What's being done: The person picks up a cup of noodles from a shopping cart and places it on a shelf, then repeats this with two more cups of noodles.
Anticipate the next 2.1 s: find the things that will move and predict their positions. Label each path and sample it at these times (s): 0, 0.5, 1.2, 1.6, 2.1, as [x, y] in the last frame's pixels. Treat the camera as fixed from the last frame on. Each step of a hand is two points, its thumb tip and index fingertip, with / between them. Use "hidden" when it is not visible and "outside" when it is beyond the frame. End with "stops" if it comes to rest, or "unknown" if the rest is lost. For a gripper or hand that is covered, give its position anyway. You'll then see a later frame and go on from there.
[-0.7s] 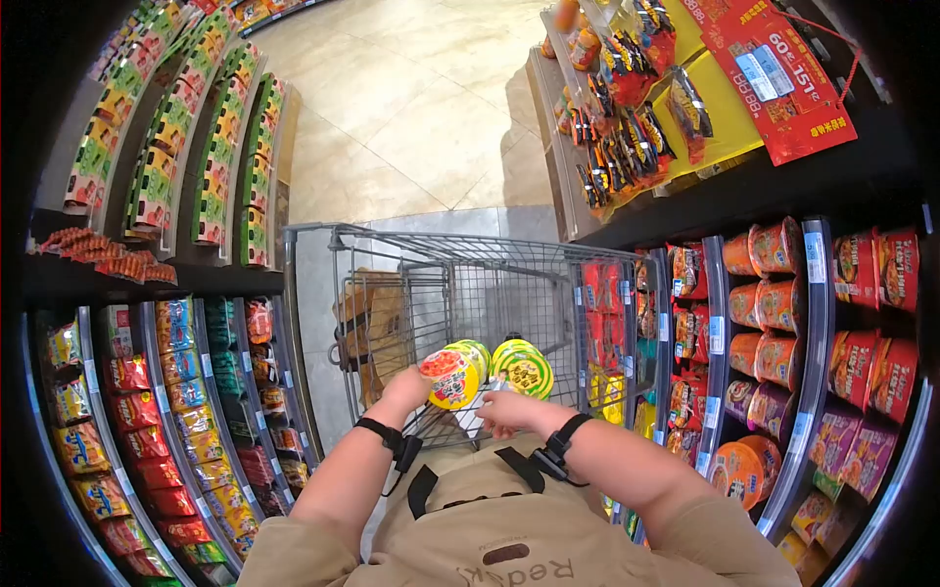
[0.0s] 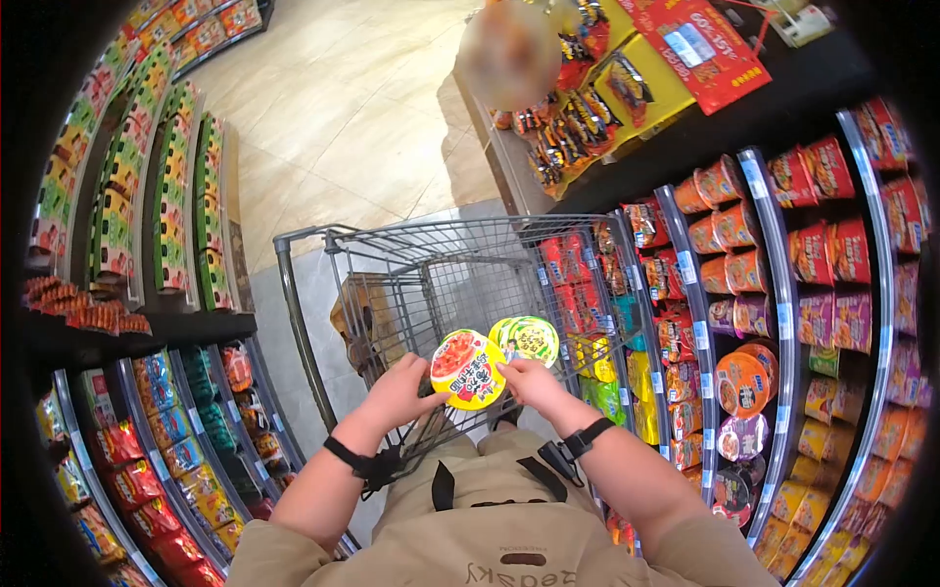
yellow noodle cup: [468, 370] [625, 422] [738, 500] [778, 515] [811, 479]
left hand: [444, 396]/[423, 376] [579, 451]/[588, 414] [757, 484]/[749, 475] [784, 522]/[786, 487] [799, 484]/[823, 456]
right hand: [496, 367]/[503, 386] [664, 412]/[660, 430] [746, 546]/[755, 528] [754, 558]/[779, 536] [787, 507]/[804, 497]

